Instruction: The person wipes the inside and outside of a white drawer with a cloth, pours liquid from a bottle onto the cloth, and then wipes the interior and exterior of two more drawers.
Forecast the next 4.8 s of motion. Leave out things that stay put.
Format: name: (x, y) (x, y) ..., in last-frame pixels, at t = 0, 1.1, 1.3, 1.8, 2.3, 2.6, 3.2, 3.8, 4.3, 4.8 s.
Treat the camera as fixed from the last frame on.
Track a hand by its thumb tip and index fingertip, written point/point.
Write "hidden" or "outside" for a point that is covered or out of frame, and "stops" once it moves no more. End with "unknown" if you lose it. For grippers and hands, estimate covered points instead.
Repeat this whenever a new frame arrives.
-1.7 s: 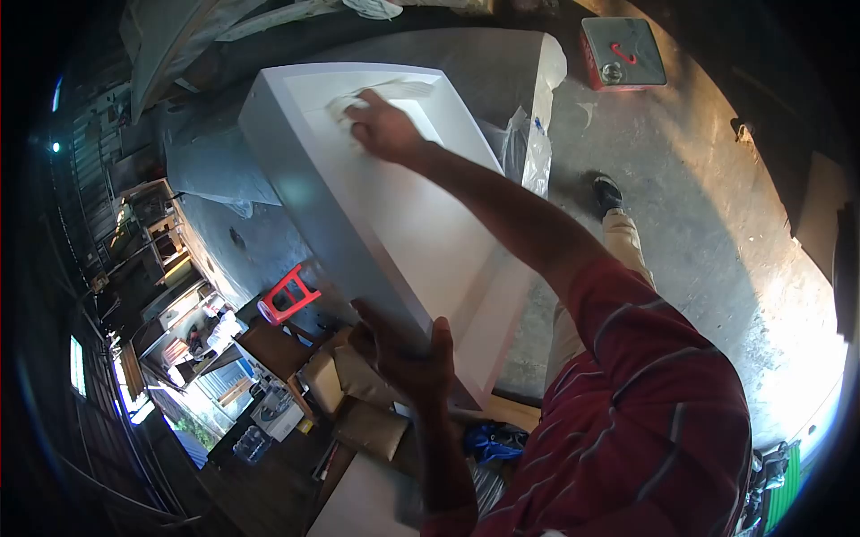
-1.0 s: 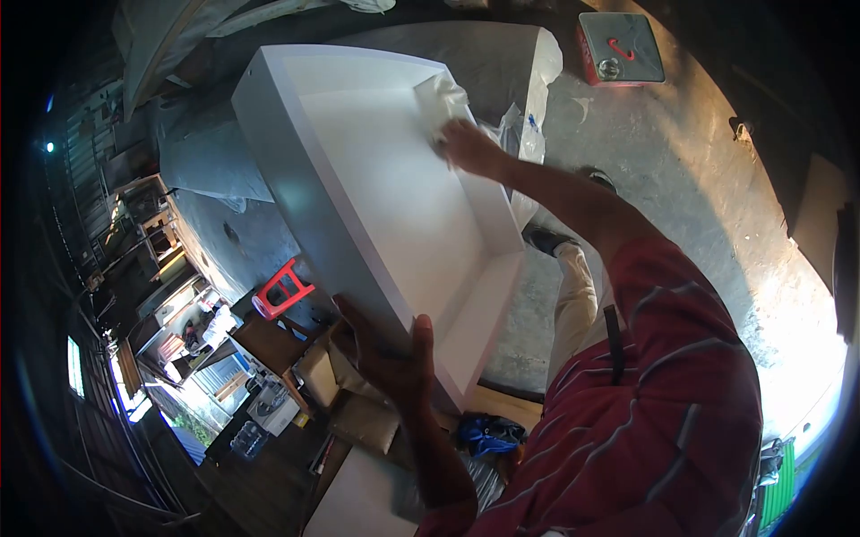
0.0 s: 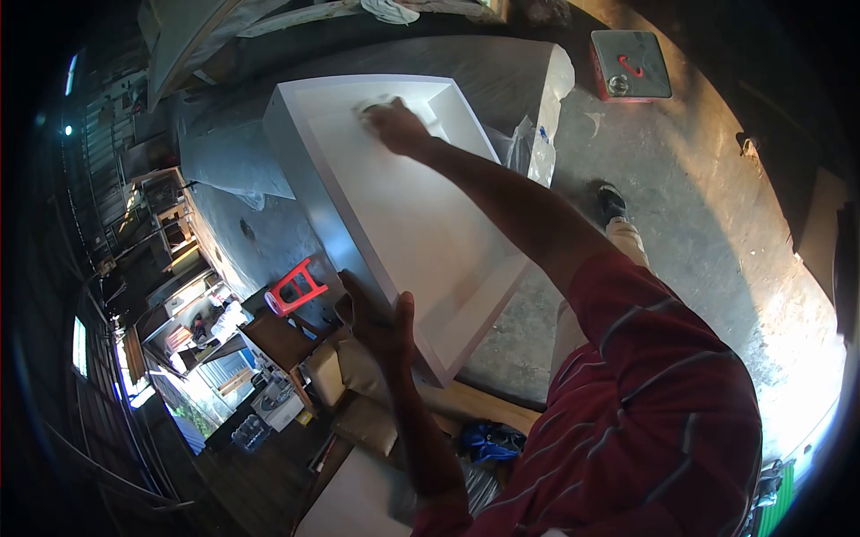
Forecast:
white wooden drawer: (400, 222) (429, 194) (425, 216) (414, 257) (406, 251) (412, 253) (398, 248) (406, 260) (418, 247) (415, 259)
white wiping cloth: (379, 113) (364, 192) (378, 219) (372, 249) (381, 232) (389, 290) (385, 255) (402, 288) (405, 283) (401, 291)
left hand: (408, 294)/(345, 271) (451, 279)/(350, 266) (447, 294)/(329, 295) (455, 277)/(335, 291) (459, 281)/(338, 275) (454, 314)/(345, 318) (463, 330)/(381, 309) (460, 324)/(387, 309) stops
right hand: (367, 117)/(361, 111) (392, 242)/(373, 226) (385, 260)/(378, 251) (393, 279)/(388, 254) (403, 256)/(367, 233) (399, 290)/(364, 277) (400, 268)/(363, 249) (672, 413)/(668, 406) (649, 446)/(655, 423) (671, 434)/(663, 428)

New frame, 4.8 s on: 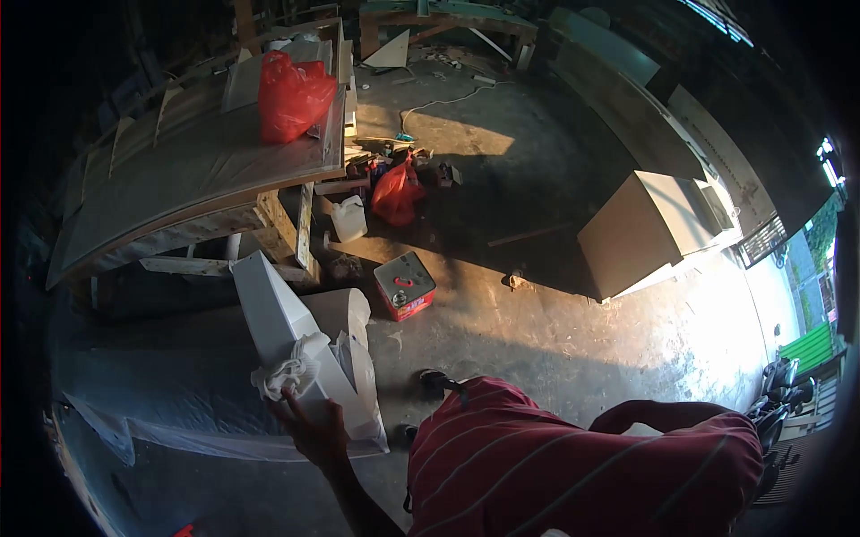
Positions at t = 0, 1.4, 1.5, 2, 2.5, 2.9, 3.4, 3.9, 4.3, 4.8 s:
white wooden drawer: (296, 342) (333, 364) (329, 362) (307, 348) (288, 343) (276, 343) (277, 348) (284, 342) (292, 353) (290, 354)
white wiping cloth: (290, 369) (303, 361) (303, 362) (297, 366) (290, 369) (285, 369) (276, 380) (266, 223) (228, 298) (278, 372)
left hand: (328, 401)/(282, 383) (319, 399)/(281, 384) (321, 399)/(282, 384) (326, 401)/(282, 384) (325, 402)/(277, 386) (325, 401)/(276, 384) (324, 405)/(263, 396) stops
right hand: (582, 433)/(576, 441) (539, 468)/(542, 476) (540, 468)/(542, 475) (562, 445)/(558, 446) (567, 430)/(566, 434) (569, 397)/(575, 401) (287, 387)/(262, 389) (263, 204)/(261, 203) (228, 291)/(231, 296) (283, 370)/(274, 359)

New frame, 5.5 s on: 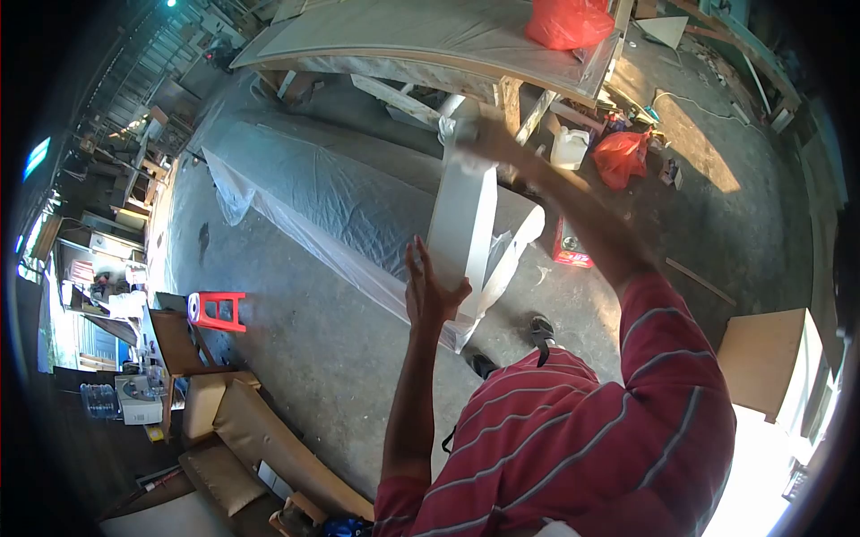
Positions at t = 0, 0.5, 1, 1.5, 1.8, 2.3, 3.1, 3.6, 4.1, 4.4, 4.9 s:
white wooden drawer: (461, 222) (467, 220) (468, 215) (452, 222) (446, 216) (414, 242) (421, 236) (427, 240) (436, 225) stops
white wiping cloth: (466, 137) (468, 132) (455, 136) (454, 260) (421, 267) (413, 196) (435, 208) (480, 301) (434, 313) (427, 283) (441, 204)
left hand: (464, 278)/(416, 232) (466, 279)/(415, 235) (467, 285)/(412, 248) (443, 292)/(407, 257) (425, 275)/(396, 242) (391, 291)/(358, 272) (413, 283)/(375, 272) (420, 286)/(383, 281) (430, 270)/(392, 262) (431, 268)/(393, 263) (453, 271)/(406, 267)
right hand: (457, 145)/(460, 142) (453, 152)/(450, 139) (446, 157)/(441, 148) (461, 246)/(458, 241) (410, 277)/(403, 266) (409, 198)/(414, 189) (444, 218)/(448, 212) (486, 299)/(488, 301) (422, 304)/(419, 312) (432, 271)/(427, 273) (444, 213)/(443, 211)

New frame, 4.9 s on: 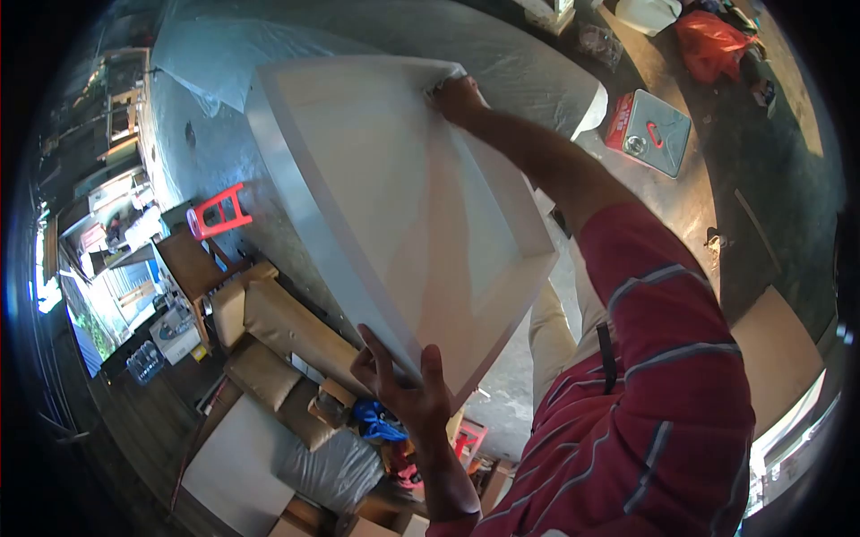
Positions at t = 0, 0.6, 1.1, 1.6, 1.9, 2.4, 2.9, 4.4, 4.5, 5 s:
white wooden drawer: (403, 215) (406, 224) (426, 259) (414, 275) (410, 257) (444, 271) (462, 224) (376, 371) (376, 366) (364, 356)
white wiping cloth: (445, 85) (532, 179) (483, 133) (501, 158) (492, 145) (528, 239) (540, 139) (354, 318) (368, 314) (240, 408)
left hand: (433, 345)/(360, 324) (405, 344)/(358, 328) (314, 344)/(333, 326) (315, 335)/(347, 333) (289, 363)/(256, 316) (398, 334)/(316, 293) (407, 354)/(301, 299) (380, 332)/(335, 306) (369, 334)/(345, 317) (234, 398)/(223, 393)
right hand: (451, 101)/(450, 95) (531, 168)/(535, 156) (491, 162)/(484, 138) (466, 165)/(466, 145) (459, 157)/(474, 131) (557, 248)/(538, 183) (552, 135)/(546, 125) (375, 306)/(360, 255) (374, 292)/(360, 225) (385, 288)/(346, 185)

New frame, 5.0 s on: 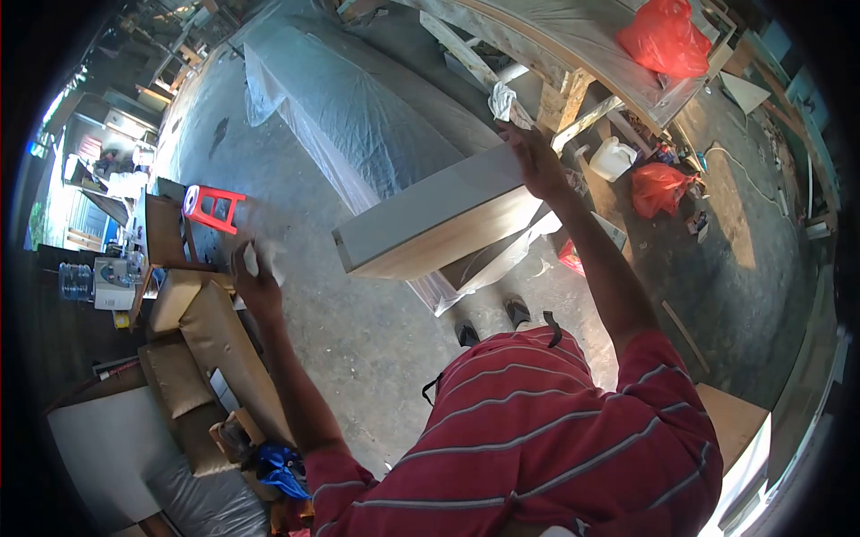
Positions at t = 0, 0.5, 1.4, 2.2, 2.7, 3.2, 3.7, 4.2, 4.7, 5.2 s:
white wooden drawer: (441, 217) (438, 222) (459, 213) (472, 203) (455, 217) (460, 217) (439, 216) (509, 236) (641, 363) (719, 476)
white wiping cloth: (261, 260) (514, 170) (422, 202) (385, 217) (512, 150) (565, 180) (624, 351) (525, 502) outside (664, 527)
left hand: (266, 246)/(260, 235) (543, 199)/(531, 168) (391, 257)/(371, 207) (398, 249)/(375, 201) (414, 251)/(382, 202) (409, 260)/(376, 218) (383, 209)/(377, 204) (529, 224)/(517, 222) (688, 402)/(671, 376) (750, 499)/(748, 486)
right hand: (516, 135)/(503, 120) (519, 147)/(501, 127) (417, 213)/(413, 184) (380, 241)/(379, 205) (487, 162)/(486, 138) (565, 194)/(570, 170) (636, 345)/(626, 345) (542, 504)/(536, 498) outside (674, 526)/(668, 520)

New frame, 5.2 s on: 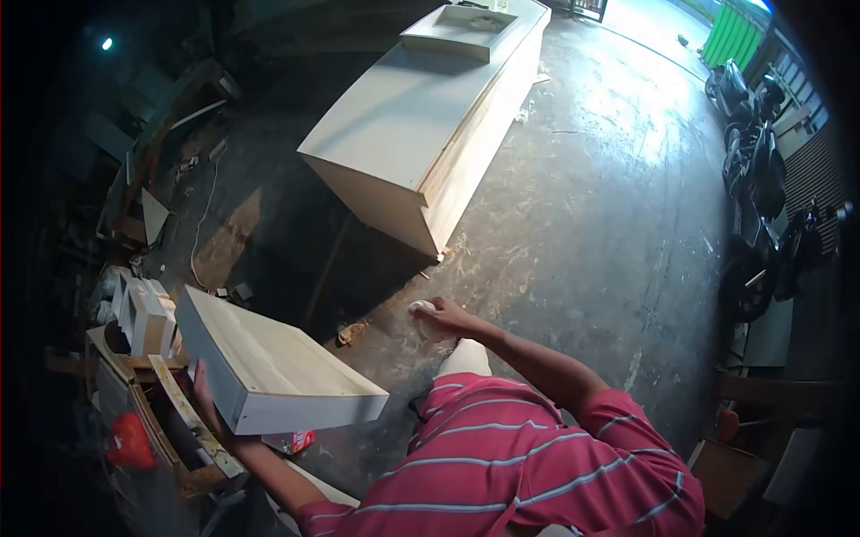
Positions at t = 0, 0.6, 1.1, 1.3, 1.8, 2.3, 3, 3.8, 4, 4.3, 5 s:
white wooden drawer: (269, 369) (298, 181) (332, 115) (341, 110) (354, 103) (379, 105) (396, 143) (392, 123) stops
white wiping cloth: (427, 322) (403, 162) (426, 88) (426, 75) (435, 80) (431, 38) (436, 66) (403, 95) (407, 140) (368, 86) (445, 47)
left hand: (199, 365)/(214, 350) (305, 72)/(307, 88) (349, 23)/(354, 33) (347, 28)/(352, 37) (368, 29)/(368, 39) (403, 38)/(401, 48) (432, 68)/(427, 72) (446, 99)/(444, 100) (467, 137)/(466, 138) (472, 159)/(472, 160) (440, 50)/(444, 53)
right hand: (416, 304)/(420, 313) (381, 123)/(373, 153) (397, 65)/(389, 92) (399, 61)/(389, 79) (402, 71)/(397, 88) (415, 32)/(418, 44) (415, 67)/(417, 68) (399, 93)/(392, 94) (403, 141)/(398, 145) (363, 84)/(364, 88) (451, 44)/(441, 38)

